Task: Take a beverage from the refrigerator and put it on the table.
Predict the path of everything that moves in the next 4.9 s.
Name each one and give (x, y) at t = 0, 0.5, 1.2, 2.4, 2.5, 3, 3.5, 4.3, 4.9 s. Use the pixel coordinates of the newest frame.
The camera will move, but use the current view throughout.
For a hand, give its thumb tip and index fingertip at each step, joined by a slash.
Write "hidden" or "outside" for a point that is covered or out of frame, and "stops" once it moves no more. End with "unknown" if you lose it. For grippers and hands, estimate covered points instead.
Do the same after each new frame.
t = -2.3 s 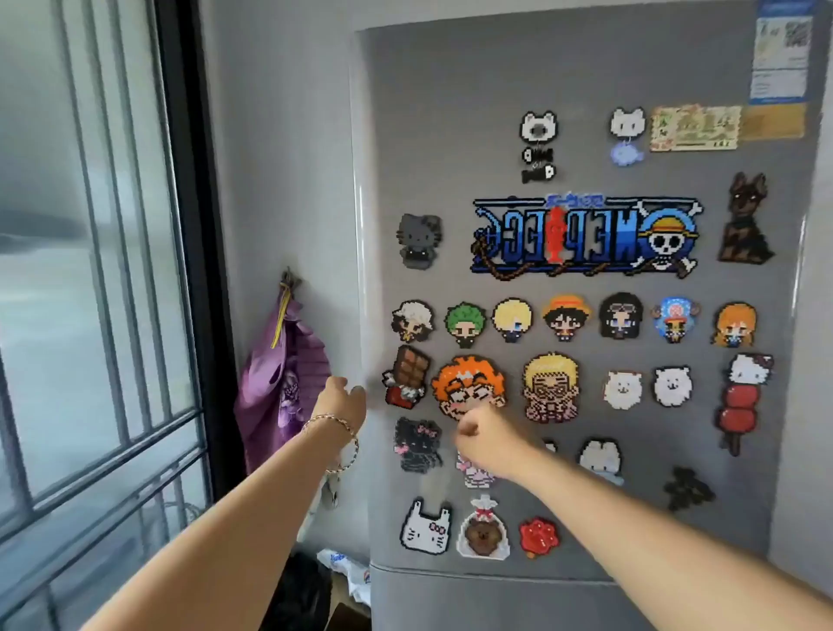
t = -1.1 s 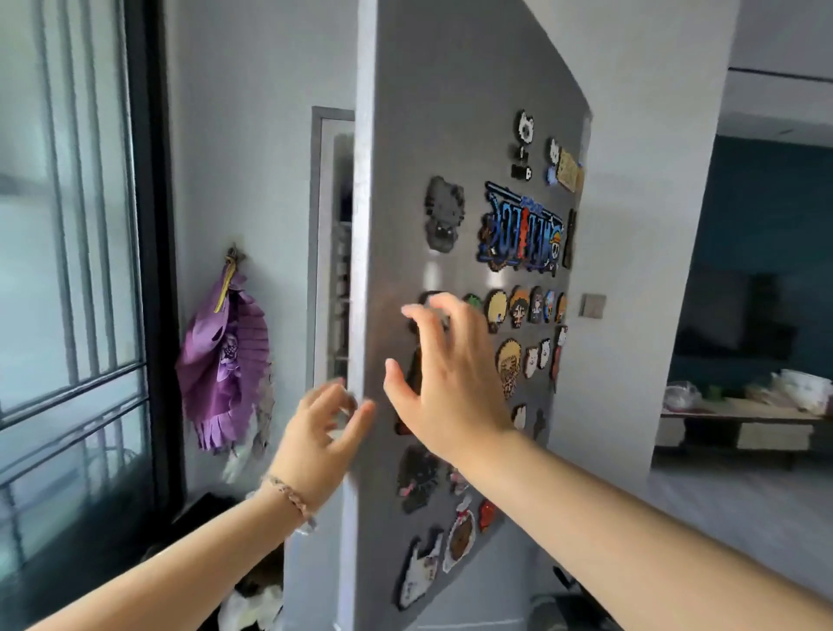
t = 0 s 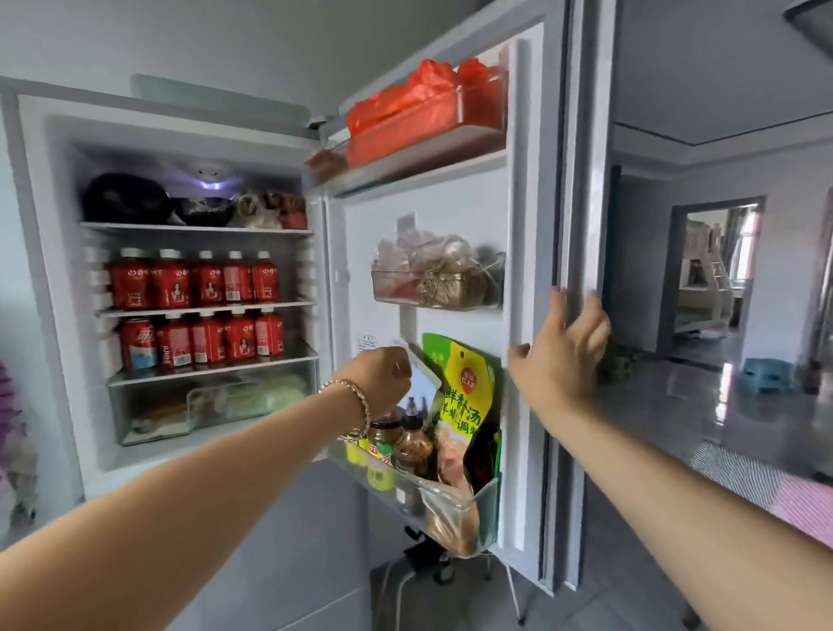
gray refrigerator door with magnets: (456, 306) (502, 287) (502, 287) hidden hidden hidden hidden hidden hidden
red juice bottle with white cap: (131, 282) (131, 282) (131, 282) (143, 287) (147, 289) (115, 300) outside hidden hidden
red juice bottle with white cap: (171, 281) (171, 281) (171, 281) (188, 283) (191, 283) (168, 284) (48, 467) hidden hidden
red juice bottle with white cap: (264, 278) (264, 278) (264, 278) (260, 283) (257, 284) (235, 295) (123, 417) hidden hidden
left hand: (401, 371)/(410, 373) (236, 384)/(225, 403) (182, 277)/(166, 257) (198, 256)/(184, 256) (200, 256)/(188, 252) (178, 252)/(157, 250) (46, 414)/(6, 421) unknown
right hand: (520, 347)/(554, 291) (302, 376)/(295, 386) (227, 291)/(228, 288) (239, 267)/(239, 260) (248, 286)/(245, 274) (205, 257)/(212, 259) (75, 371)/(72, 371) unknown

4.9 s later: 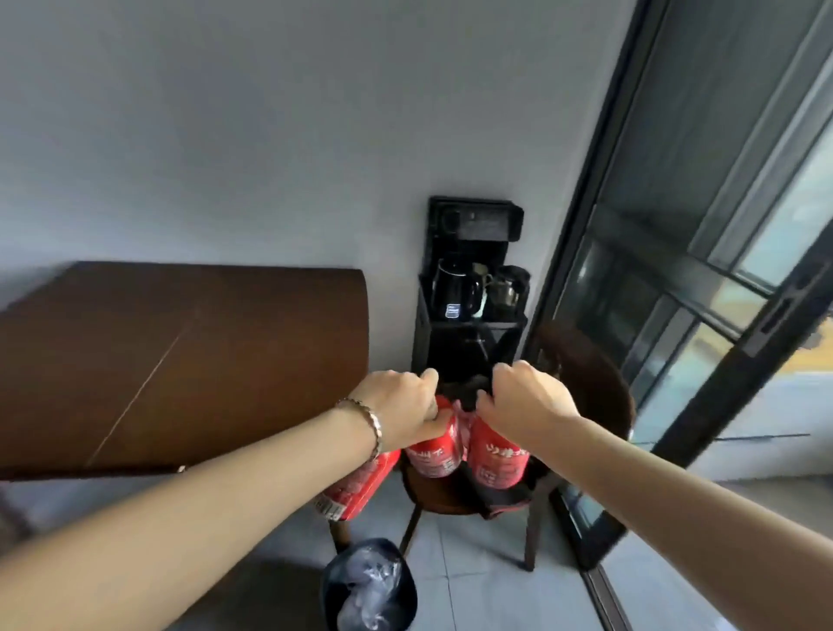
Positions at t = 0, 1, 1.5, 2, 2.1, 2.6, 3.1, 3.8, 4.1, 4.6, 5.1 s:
red juice bottle with white cap: (357, 484) (199, 320) (264, 287) (271, 284) (268, 284) (273, 277) (275, 274) (266, 266) (266, 266) hidden hidden
red juice bottle with white cap: (435, 442) (233, 290) (284, 262) (288, 255) (288, 258) (287, 259) (285, 259) (285, 259) (285, 259) hidden hidden
red juice bottle with white cap: (497, 449) (275, 296) (305, 273) (308, 272) (308, 272) (308, 272) (314, 271) (310, 274) (310, 274) (310, 274) hidden
left hand: (456, 402)/(427, 390) (246, 285)/(244, 278) (293, 260)/(288, 259) (293, 261)/(286, 249) (284, 268)/(279, 257) (277, 275)/(277, 262) (284, 277)/(286, 262) (274, 256)/(277, 254) (280, 253)/(279, 259) (392, 272)/(405, 277) unknown
right hand: (479, 378)/(497, 380) (277, 277)/(288, 281) (302, 259)/(311, 263) (290, 264)/(295, 246) (286, 264)/(292, 251) (286, 263)/(289, 257) (309, 284)/(323, 266) (312, 266)/(313, 271) (299, 252)/(302, 259) (406, 308)/(415, 318) unknown

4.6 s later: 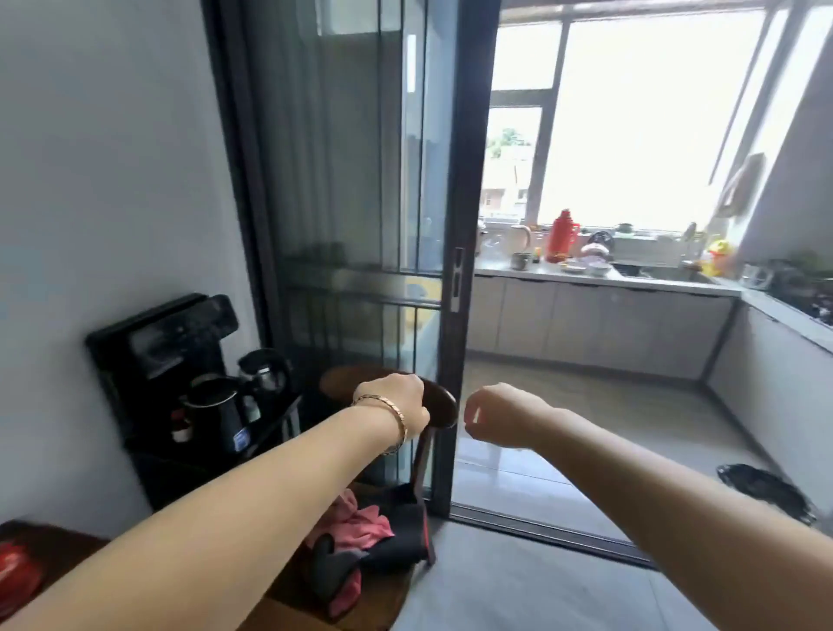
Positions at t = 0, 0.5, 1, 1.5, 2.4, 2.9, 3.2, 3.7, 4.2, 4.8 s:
left hand: (422, 401)/(418, 398) outside outside unknown
right hand: (469, 419)/(465, 423) outside outside unknown

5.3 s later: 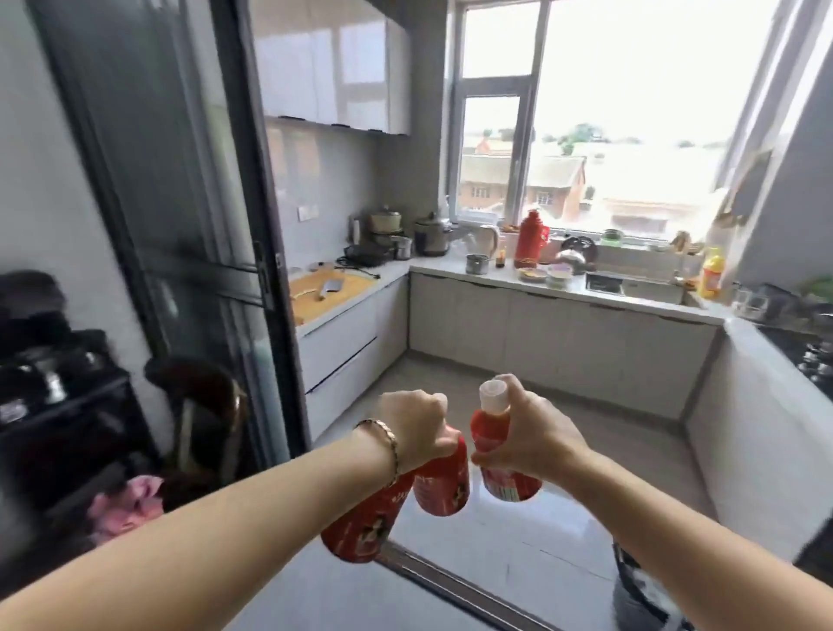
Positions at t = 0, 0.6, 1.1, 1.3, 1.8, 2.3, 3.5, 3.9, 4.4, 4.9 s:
red juice bottle with white cap: (367, 517) outside outside outside outside outside outside outside outside outside
red juice bottle with white cap: (441, 474) (61, 483) outside outside outside outside outside outside outside outside
red juice bottle with white cap: (504, 446) (132, 425) outside outside outside outside outside outside stops
left hand: (459, 422)/(436, 409) (52, 433)/(12, 445) outside outside outside outside outside outside outside outside
right hand: (468, 457)/(485, 385) (105, 451)/(104, 404) outside outside outside outside outside outside outside outside

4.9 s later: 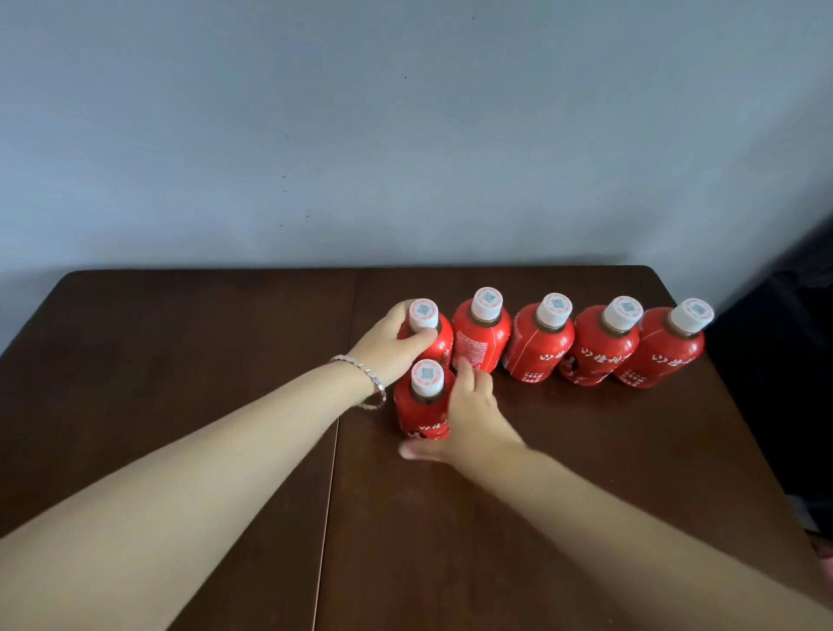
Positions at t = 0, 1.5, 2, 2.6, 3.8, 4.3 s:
red juice bottle with white cap: (540, 340) (528, 346) (566, 364) hidden hidden hidden
red juice bottle with white cap: (427, 336) (425, 335) (412, 347) (412, 347) hidden hidden
left hand: (435, 332)/(439, 309) (459, 366)/(418, 306) (421, 413)/(423, 428) unknown
right hand: (403, 442)/(456, 358) (550, 354)/(528, 296) (593, 434)/(582, 412) unknown

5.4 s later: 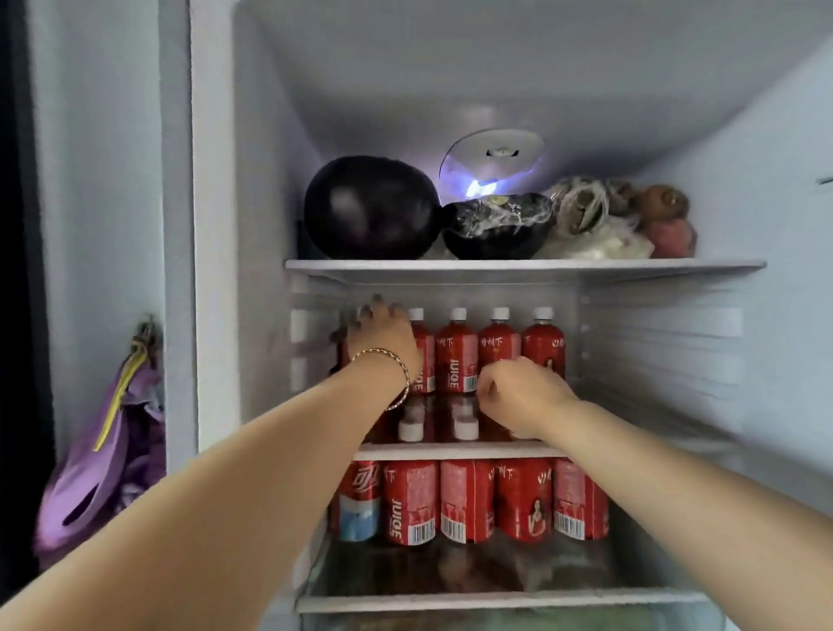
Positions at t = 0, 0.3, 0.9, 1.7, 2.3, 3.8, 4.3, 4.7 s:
red juice bottle with white cap: (357, 351) (368, 372) (400, 378) (399, 378) (407, 393) outside hidden hidden
red juice bottle with white cap: (457, 355) (457, 355) (462, 356) (463, 372) (465, 372) outside hidden hidden
red juice bottle with white cap: (500, 346) (500, 346) (500, 346) (504, 352) (507, 356) (539, 582) hidden hidden
left hand: (412, 344)/(394, 305) (405, 327)/(386, 315) (451, 336)/(432, 315) (476, 315)/(443, 323) (487, 320)/(465, 312) (450, 604)/(386, 550) unknown
right hand: (481, 393)/(478, 400) (490, 367)/(482, 341) (441, 323)/(455, 296) (448, 330)/(476, 282) (480, 329)/(480, 306) (450, 473)/(463, 465) unknown

